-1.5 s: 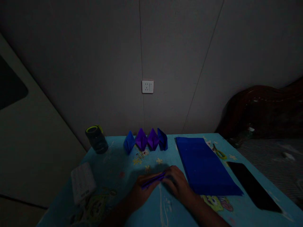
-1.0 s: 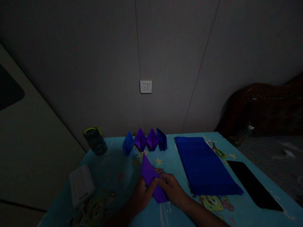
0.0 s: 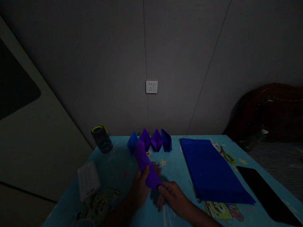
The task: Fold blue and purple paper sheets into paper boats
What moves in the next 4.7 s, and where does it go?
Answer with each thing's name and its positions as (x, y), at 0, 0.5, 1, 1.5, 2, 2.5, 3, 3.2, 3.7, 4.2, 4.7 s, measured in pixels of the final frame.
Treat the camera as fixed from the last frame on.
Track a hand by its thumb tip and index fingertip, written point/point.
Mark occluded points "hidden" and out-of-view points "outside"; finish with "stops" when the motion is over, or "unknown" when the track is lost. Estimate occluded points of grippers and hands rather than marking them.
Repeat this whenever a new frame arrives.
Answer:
purple paper boat: (147, 167) (156, 163) (160, 179) (161, 181) (150, 166) (146, 166) (123, 173) (125, 178) (122, 179) (120, 183) (120, 183)
blue paper sheet: (212, 170) (212, 170) (212, 170) (212, 170) (212, 170) (212, 170) (212, 170) (212, 170) (212, 170) (217, 165) (217, 163)
left hand: (149, 164)/(152, 163) (151, 164)/(147, 153) (159, 175)/(158, 164) (161, 181)/(159, 164) (150, 163)/(146, 154) (146, 166)/(142, 155) (122, 170)/(120, 165) (124, 175)/(123, 170) (121, 173)/(119, 168) (155, 190)/(156, 187) (175, 182)/(178, 168)
right hand: (158, 183)/(156, 198) (160, 187)/(158, 173) (163, 178)/(161, 180) (165, 175)/(161, 181) (200, 153)/(182, 149) (193, 157)/(181, 154) (184, 166)/(187, 160) (186, 166)/(187, 161) (190, 165)/(191, 164) (201, 163)/(199, 164) (203, 162)/(203, 165)

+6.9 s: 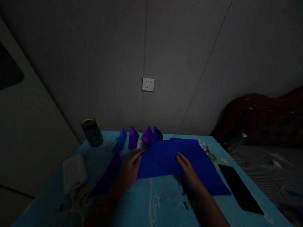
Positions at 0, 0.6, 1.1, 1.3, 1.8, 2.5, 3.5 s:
blue paper sheet: (161, 158) (157, 170) (156, 172) (153, 177) (151, 176) (164, 163) (160, 161)
left hand: (142, 157)/(146, 152) (151, 166)/(154, 161) (150, 165)/(151, 164) (150, 163)/(149, 158) (144, 158)/(144, 156) (156, 170)/(154, 169) (151, 167)/(149, 164)
right hand: (179, 155)/(174, 151) (174, 162)/(168, 161) (174, 166)/(166, 168) (172, 170)/(164, 172) (169, 163)/(168, 154) (168, 161)/(172, 152) (165, 167)/(167, 152)

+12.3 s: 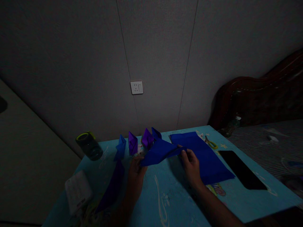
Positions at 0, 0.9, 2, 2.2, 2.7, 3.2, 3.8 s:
left hand: (146, 163)/(142, 159) (144, 165)/(142, 159) (143, 161)/(138, 159) (142, 161)/(141, 160) (139, 160)/(137, 155) (143, 160)/(141, 155) (142, 159)/(141, 157)
right hand: (183, 151)/(180, 151) (181, 153)/(180, 148) (183, 151)/(186, 145) (179, 152)/(178, 148) (173, 158)/(171, 159) (178, 153)/(179, 147) (175, 157)/(174, 148)

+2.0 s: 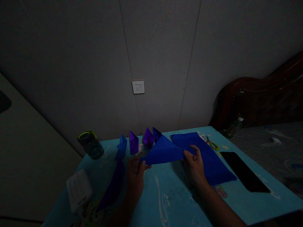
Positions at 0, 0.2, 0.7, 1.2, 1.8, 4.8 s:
blue paper sheet: (162, 151) (161, 151) (160, 152) (161, 151) (161, 153) (174, 162)
left hand: (144, 161)/(139, 159) (143, 161)/(142, 160) (140, 160)/(138, 154) (144, 160)/(142, 155) (143, 159)/(142, 156) (195, 202)/(190, 188)
right hand: (185, 151)/(187, 145) (181, 152)/(179, 148) (174, 158)/(172, 160) (179, 154)/(180, 147) (176, 157)/(176, 149) (175, 165)/(176, 158)

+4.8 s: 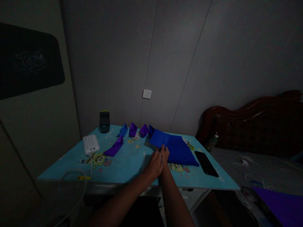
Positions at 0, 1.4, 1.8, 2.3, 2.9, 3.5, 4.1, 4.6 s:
blue paper sheet: (159, 139) (149, 137) (151, 140) (151, 138) (151, 140) (150, 139) (150, 139) (148, 140)
left hand: (166, 160)/(165, 153) (144, 138)/(147, 139) (145, 137)/(145, 134) (144, 137)/(145, 136) (149, 144)/(151, 147) (148, 140)/(147, 137) (149, 143)/(147, 140) (147, 137)/(148, 141)
right hand: (160, 143)/(161, 141) (157, 138)/(156, 134) (158, 136)/(158, 134) (156, 137)/(154, 135) (155, 139)/(155, 136) (153, 140)/(154, 143) (151, 142)/(152, 142) (152, 144)/(150, 137)

